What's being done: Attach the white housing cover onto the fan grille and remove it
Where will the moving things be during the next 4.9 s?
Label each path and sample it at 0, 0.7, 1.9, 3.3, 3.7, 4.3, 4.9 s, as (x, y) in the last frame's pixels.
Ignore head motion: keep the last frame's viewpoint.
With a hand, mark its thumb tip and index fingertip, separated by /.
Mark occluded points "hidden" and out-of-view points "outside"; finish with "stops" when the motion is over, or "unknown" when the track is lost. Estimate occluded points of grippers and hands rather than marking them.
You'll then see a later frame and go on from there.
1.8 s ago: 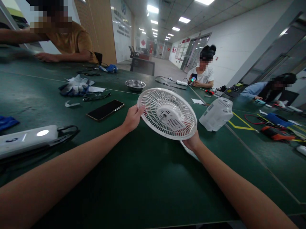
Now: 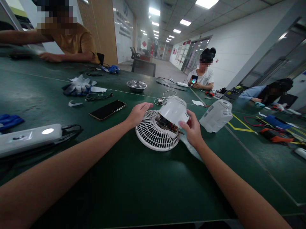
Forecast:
round white fan grille with motor: (157, 132) (155, 141) (161, 138) (161, 131) (171, 116) (169, 119) (161, 117)
small white vented housing cover: (174, 111) (169, 120) (170, 123) (175, 117) hidden hidden (195, 119)
left hand: (150, 104)/(154, 106) (162, 131)/(163, 119) (164, 138)/(170, 104) (150, 109)/(153, 112) (154, 109)/(153, 108) (156, 113)/(153, 114) (151, 113)/(149, 113)
right hand: (180, 120)/(183, 109) (173, 132)/(174, 113) (173, 137)/(175, 112) (174, 130)/(183, 109) unknown

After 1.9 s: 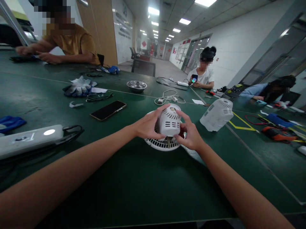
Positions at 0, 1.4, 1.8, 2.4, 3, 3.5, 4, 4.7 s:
round white fan grille with motor: (162, 137) (161, 130) (171, 116) (169, 119) (161, 117) stops
small white vented housing cover: (170, 122) (175, 116) hidden hidden (195, 118) (195, 118) hidden hidden
tall white plastic housing stack: (217, 114) (217, 114) (217, 114) (217, 114) (219, 115) (230, 104) (212, 108) (220, 110)
left hand: (164, 138)/(169, 104) (150, 108)/(152, 112) (153, 108)/(153, 108) (156, 112)/(153, 114) (150, 113)/(149, 112) stops
right hand: (173, 136)/(175, 111) (174, 130)/(183, 108) unknown

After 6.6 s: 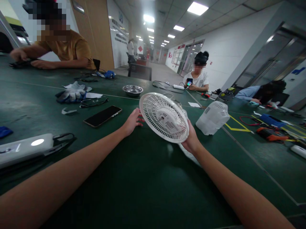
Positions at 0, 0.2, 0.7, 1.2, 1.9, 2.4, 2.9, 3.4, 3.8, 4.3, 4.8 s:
round white fan grille with motor: (164, 118) (162, 125) (154, 135) (154, 135) (154, 140) (152, 146) (155, 140) (156, 142) (156, 141) (155, 133) (157, 133)
small white vented housing cover: (181, 118) (181, 118) (181, 118) (182, 115) (166, 122) (164, 125) (165, 127) (165, 127) (164, 128) (167, 122) (168, 120)
left hand: (141, 107)/(145, 113) (139, 107)/(147, 118) (146, 119)/(150, 120) (145, 117)/(147, 118) (155, 125)/(159, 115) (158, 135)/(159, 124) (158, 135)/(163, 109) (162, 143)/(165, 111) (157, 145)/(163, 112) (147, 115)/(145, 113) (145, 115)/(145, 116)
right hand: (179, 122)/(180, 118) (175, 129)/(185, 118) (179, 125)/(184, 113) (190, 116)/(186, 116) (167, 134)/(174, 112) (167, 137)/(170, 114) (165, 140)/(171, 114) (168, 141)/(168, 116) (162, 142)/(168, 117) (167, 133)/(175, 111) (168, 133)/(178, 111)

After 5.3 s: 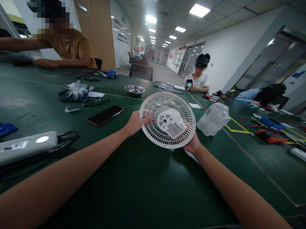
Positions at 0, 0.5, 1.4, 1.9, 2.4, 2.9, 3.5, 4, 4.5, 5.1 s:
round white fan grille with motor: (167, 120) (167, 123) (158, 119) stops
small white vented housing cover: (174, 121) (182, 122) (192, 122) stops
tall white plastic housing stack: (214, 119) (214, 119) (213, 117) (219, 105) (215, 113) (217, 115) (220, 115) (221, 117) (219, 114) (219, 115)
left hand: (154, 117)/(153, 114) (154, 118)/(152, 118) (148, 117)/(145, 116) stops

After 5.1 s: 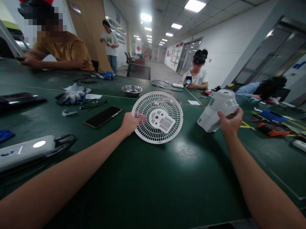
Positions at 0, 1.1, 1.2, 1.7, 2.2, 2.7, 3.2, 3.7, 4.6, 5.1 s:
round white fan grille with motor: (157, 118) (159, 118) (160, 117) (165, 119) (155, 132) (155, 133) (156, 133) (155, 138) (153, 147) (153, 145)
small white vented housing cover: (191, 120) (191, 120) (191, 120) (191, 120) (191, 120) (180, 116) (176, 109) (166, 120) (166, 126) (166, 126)
left hand: (145, 116)/(144, 116) (146, 114)/(145, 116) (146, 114)/(145, 116) (134, 104)/(143, 117) (145, 118)/(147, 118) (146, 118)/(149, 119) (147, 117)/(148, 118) (159, 129)/(160, 116) (158, 136)/(161, 124) (157, 137)/(161, 124)
right hand: (218, 112)/(234, 105) (182, 119)/(187, 114) (184, 116)/(180, 116) (180, 120)/(177, 116) (172, 132)/(173, 118) (180, 125)/(188, 114) (181, 122)/(186, 108) (170, 132)/(174, 110) (167, 135)/(170, 114) (165, 137)/(172, 110)

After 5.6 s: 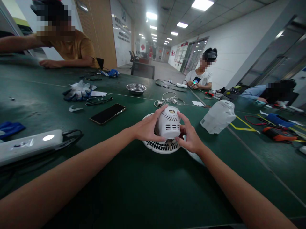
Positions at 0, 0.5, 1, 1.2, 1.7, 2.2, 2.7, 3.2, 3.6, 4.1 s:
round white fan grille with motor: (162, 138) (162, 139) (162, 136) (162, 132) (168, 119) (166, 121) (157, 117) stops
small white vented housing cover: (170, 123) (169, 124) (173, 120) (174, 119) (176, 120) (192, 114) (194, 120) (194, 120) hidden hidden
tall white plastic housing stack: (219, 116) (219, 116) (219, 116) (219, 116) (219, 116) (219, 116) (223, 113) (227, 109) (205, 107) (213, 110)
left hand: (165, 141)/(168, 105) (164, 140)/(168, 109) (162, 124)/(162, 106) (149, 111)/(151, 114) (154, 115)/(154, 114) (155, 117)/(153, 116) (149, 115)/(146, 114) stops
right hand: (173, 138)/(176, 112) (173, 139)/(174, 115) (174, 132)/(181, 109) (174, 132)/(182, 110) (184, 119)/(175, 121) (189, 120)/(196, 110) (210, 117)/(222, 110) (215, 116)/(232, 117) (198, 113)/(213, 113) (206, 116)/(221, 114)

